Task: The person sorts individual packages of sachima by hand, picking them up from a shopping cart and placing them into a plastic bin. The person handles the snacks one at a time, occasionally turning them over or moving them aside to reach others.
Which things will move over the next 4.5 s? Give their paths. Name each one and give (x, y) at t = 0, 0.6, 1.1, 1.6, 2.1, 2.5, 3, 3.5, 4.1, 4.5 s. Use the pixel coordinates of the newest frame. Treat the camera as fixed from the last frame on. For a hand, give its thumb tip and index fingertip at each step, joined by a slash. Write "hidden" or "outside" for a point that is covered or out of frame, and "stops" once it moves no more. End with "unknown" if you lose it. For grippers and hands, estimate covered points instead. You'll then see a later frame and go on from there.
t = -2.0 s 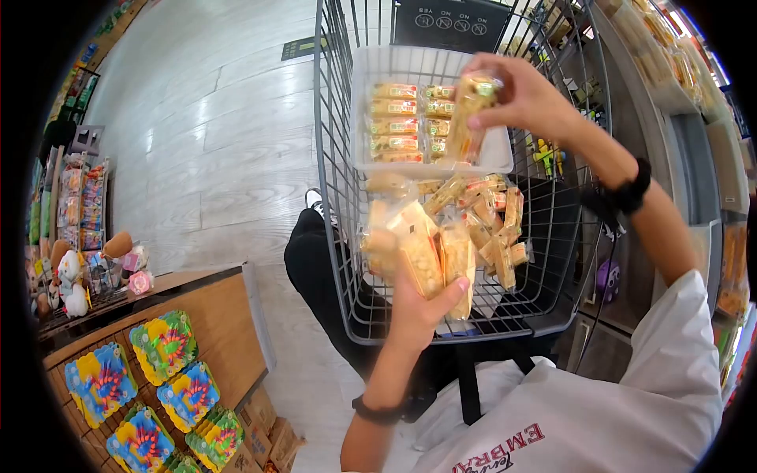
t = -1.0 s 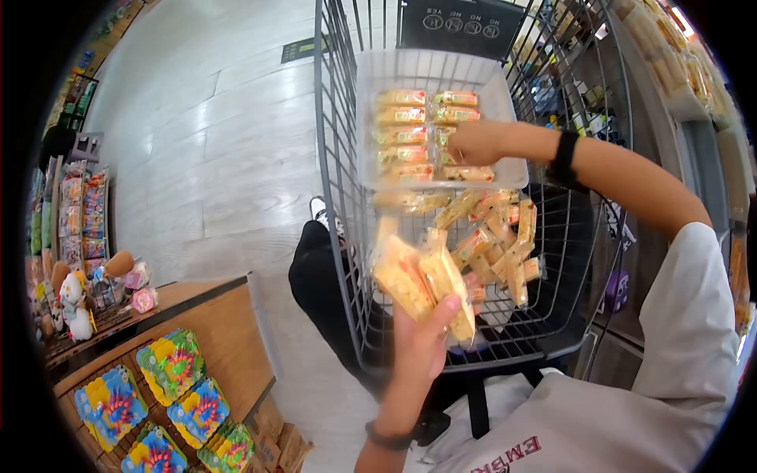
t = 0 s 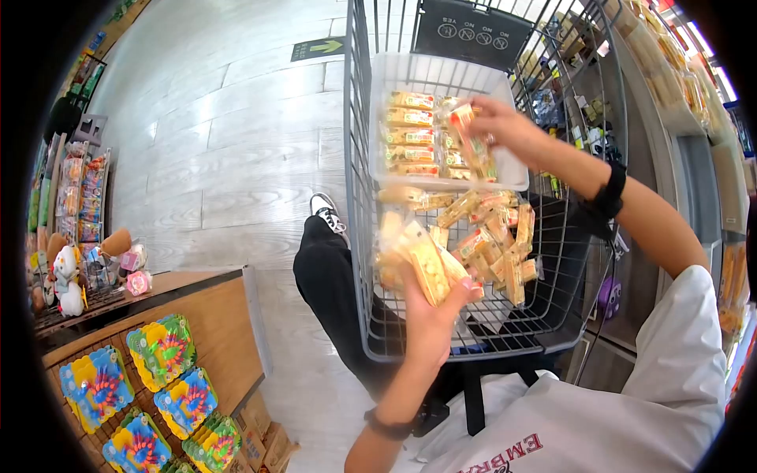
wrapped sachima packet: (472, 142) (407, 100) (410, 100) (410, 100) (410, 100) hidden hidden hidden hidden hidden
wrapped sachima packet: (440, 260) (435, 258) (432, 255) (446, 227) (446, 100) (397, 102) (407, 99) stops
wrapped sachima packet: (423, 267) (416, 279) (410, 266) (402, 265) (430, 264) (429, 260) (443, 249) (415, 125) (399, 114) (407, 118)
left hand: (466, 278)/(435, 250) (450, 276)/(431, 246) (463, 288)/(458, 246) (452, 270)/(435, 244) (470, 278)/(441, 255) (456, 269)/(423, 245) (443, 266)/(452, 255) (486, 287)/(471, 264) (481, 289)/(471, 270) (492, 313)/(496, 319)
right hand: (461, 125)/(457, 112) (418, 98)/(426, 88) (450, 232)/(423, 191) (474, 214)/(446, 182) (442, 102)/(437, 80) (404, 112)/(396, 105) (452, 182)/(428, 174) (442, 121)/(449, 113) (408, 113)/(410, 108) (443, 269)/(431, 227)

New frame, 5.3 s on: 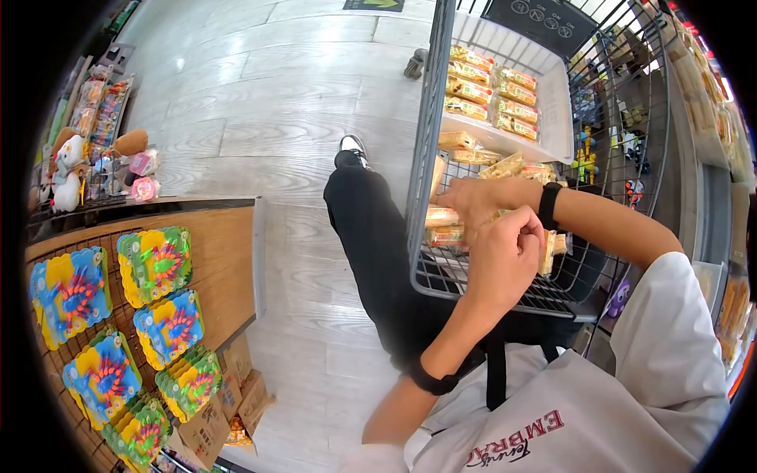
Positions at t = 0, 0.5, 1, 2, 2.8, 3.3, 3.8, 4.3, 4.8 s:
wrapped sachima packet: hidden (522, 121) (539, 182) (567, 192) (582, 151) (468, 79) (486, 76) stops
wrapped sachima packet: hidden (515, 154) (478, 191) (525, 209) (523, 203) (507, 199) (483, 180) (502, 190) (563, 93)
wrapped sachima packet: hidden hidden hidden hidden (517, 180) (501, 162) (485, 147) (491, 152) (487, 176)
left hand: (526, 232)/(535, 236) (539, 219)/(527, 204) (525, 195)/(520, 166) (568, 256)/(542, 172) (567, 247)/(534, 163) (551, 224)/(508, 159) (516, 196)/(483, 152) (519, 193)/(487, 148) (505, 181)/(475, 152)
right hand: (456, 230)/(434, 208) (538, 185)/(512, 137) (561, 249)/(550, 180) (573, 223)/(557, 193) (590, 152)/(579, 124) (474, 91)/(465, 83) (550, 157)/(522, 135) (545, 214)/(535, 185) (553, 99)/(550, 86)

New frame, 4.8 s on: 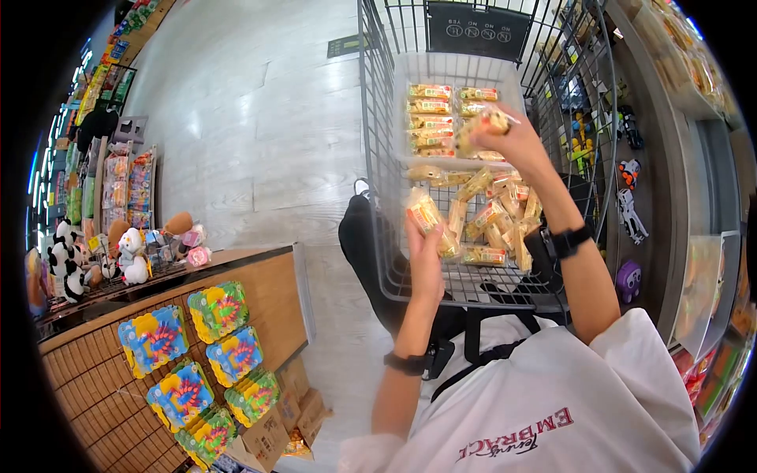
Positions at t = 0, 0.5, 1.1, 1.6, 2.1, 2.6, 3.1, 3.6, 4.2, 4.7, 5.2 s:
wrapped sachima packet: (485, 125) (435, 136) (425, 136) (432, 134) stops
left hand: (440, 222)/(421, 201) (443, 226)/(435, 207) (443, 225)/(432, 202) (453, 227)/(420, 203) (453, 231)/(437, 208) (457, 227)/(444, 210) (454, 225)/(445, 212) (455, 227)/(445, 212) (458, 227)/(451, 213) (454, 225)/(449, 214) (452, 222)/(445, 210)
right hand: (469, 141)/(471, 124) (443, 143)/(455, 143) (437, 132)/(423, 123) (486, 178)/(491, 175) (500, 214)/(517, 172) (491, 223)/(507, 184) (488, 196)/(506, 184) (512, 204)/(522, 193) (496, 227)/(484, 191) (481, 239)/(481, 212) (485, 235)/(477, 210)

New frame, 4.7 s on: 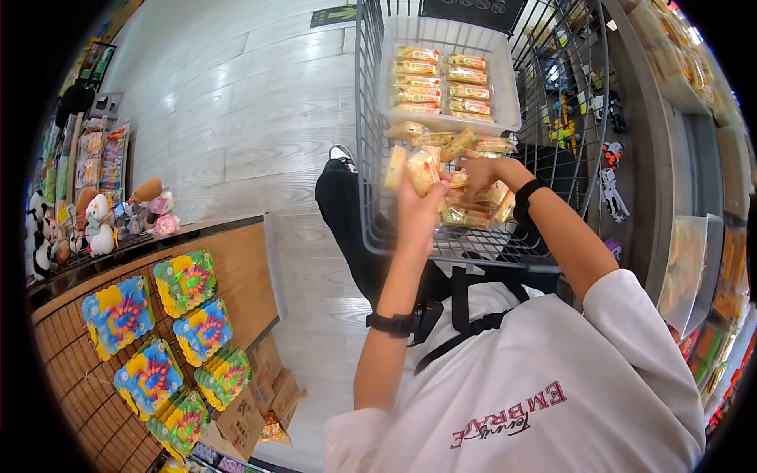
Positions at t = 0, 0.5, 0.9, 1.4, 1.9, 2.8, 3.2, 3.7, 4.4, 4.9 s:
wrapped sachima packet: (423, 171) (421, 172) (415, 174) (403, 171) (407, 183) (404, 187) (400, 183) (392, 175) (401, 177) (399, 175)
wrapped sachima packet: hidden hidden hidden (469, 121) (479, 127) (503, 66) (467, 59) (464, 59) (467, 52) (467, 52)
wrapped sachima packet: hidden hidden hidden (454, 148) (440, 172) (436, 175) (428, 164) (419, 155) (431, 151) (467, 116)
wrapped sachima packet: hidden hidden hidden (473, 176) (458, 170) (458, 172) (451, 163) (446, 155) (458, 171) (443, 165)
left hand: (443, 178)/(437, 167) (441, 174)/(433, 163) (434, 168)/(428, 161) (434, 164)/(416, 151) (421, 171)/(419, 142) (408, 179)/(426, 146) (404, 168)/(426, 142) (395, 163)/(419, 131) (411, 164)/(417, 142) (414, 165)/(421, 145)
right hand: (465, 201)/(465, 176) (469, 198)/(459, 175) (473, 208)/(446, 187) (466, 159)/(442, 130) (464, 137)/(448, 129) (501, 51)/(515, 42) (474, 48)/(479, 39) (470, 49)/(473, 46) (443, 156)/(427, 123) (480, 119)/(447, 99)

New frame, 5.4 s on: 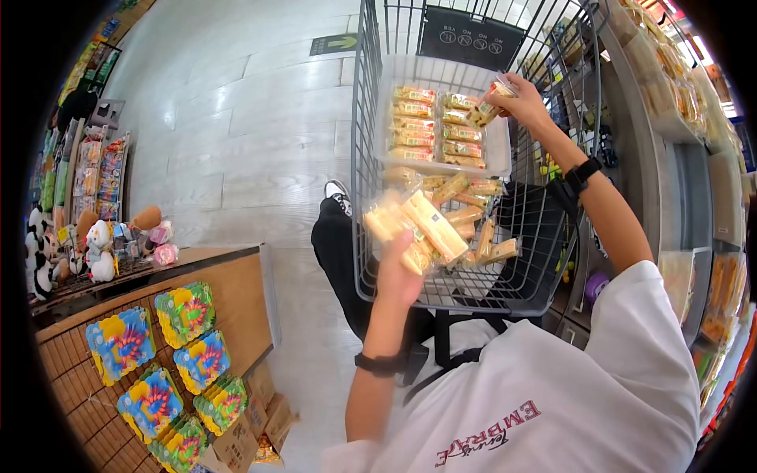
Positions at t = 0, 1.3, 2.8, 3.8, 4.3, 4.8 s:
wrapped sachima packet: (393, 234) (395, 233) (398, 221) (409, 229) (427, 222) (426, 232)
wrapped sachima packet: (492, 103) (465, 118) stops
wrapped sachima packet: (434, 226) (430, 198) (457, 130) (464, 135) stops
wrapped sachima packet: (409, 231) (416, 227) (426, 225) (470, 125) (464, 145) hidden
left hand: (407, 229)/(413, 204) (409, 228)/(413, 195) (422, 232)/(422, 197) (421, 223)/(417, 208) (437, 226)/(426, 200) (442, 235)/(425, 205)
right hand: (488, 94)/(492, 82) (447, 213)/(426, 168) (468, 119)/(459, 112) (487, 125)/(488, 114) (480, 134)/(479, 132) (442, 206)/(418, 182)

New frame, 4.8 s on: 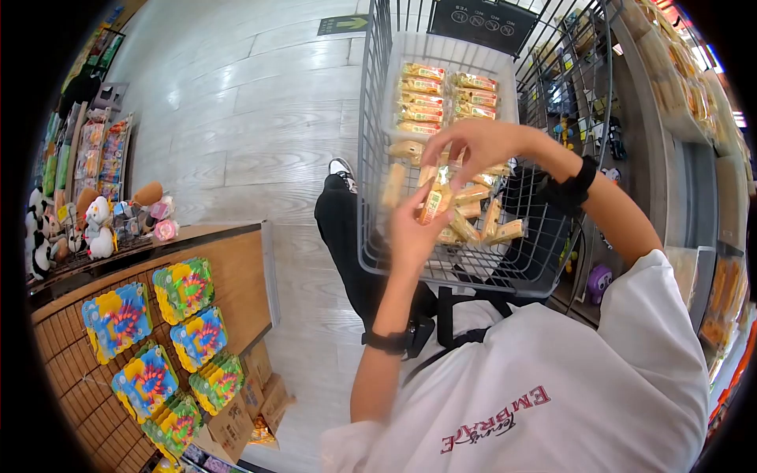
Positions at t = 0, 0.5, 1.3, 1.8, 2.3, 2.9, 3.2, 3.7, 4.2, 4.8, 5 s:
wrapped sachima packet: (435, 199) (459, 121) (478, 141) stops
bunch of wrapped sachima packets: (470, 210) (470, 210) (470, 210) (464, 226) (462, 229) (460, 233) (462, 234) (458, 237) (458, 236) (455, 232) (451, 238)
left hand: (448, 210)/(432, 180) (450, 204)/(432, 177) (431, 208)/(436, 192) (421, 203)/(421, 189) (423, 203)/(423, 191) (422, 201)/(422, 191) (423, 202)/(423, 191) (420, 203)/(421, 193) (396, 201)/(399, 193) stops
right hand: (450, 179)/(426, 154) (457, 122)/(452, 103) (445, 171)/(458, 165) (462, 241)/(454, 203) (452, 240)/(448, 227) (446, 223)/(446, 218) (455, 236)/(448, 238) (442, 228)/(437, 239) (441, 215)/(435, 228) (440, 204)/(426, 220) (433, 224)/(418, 241)

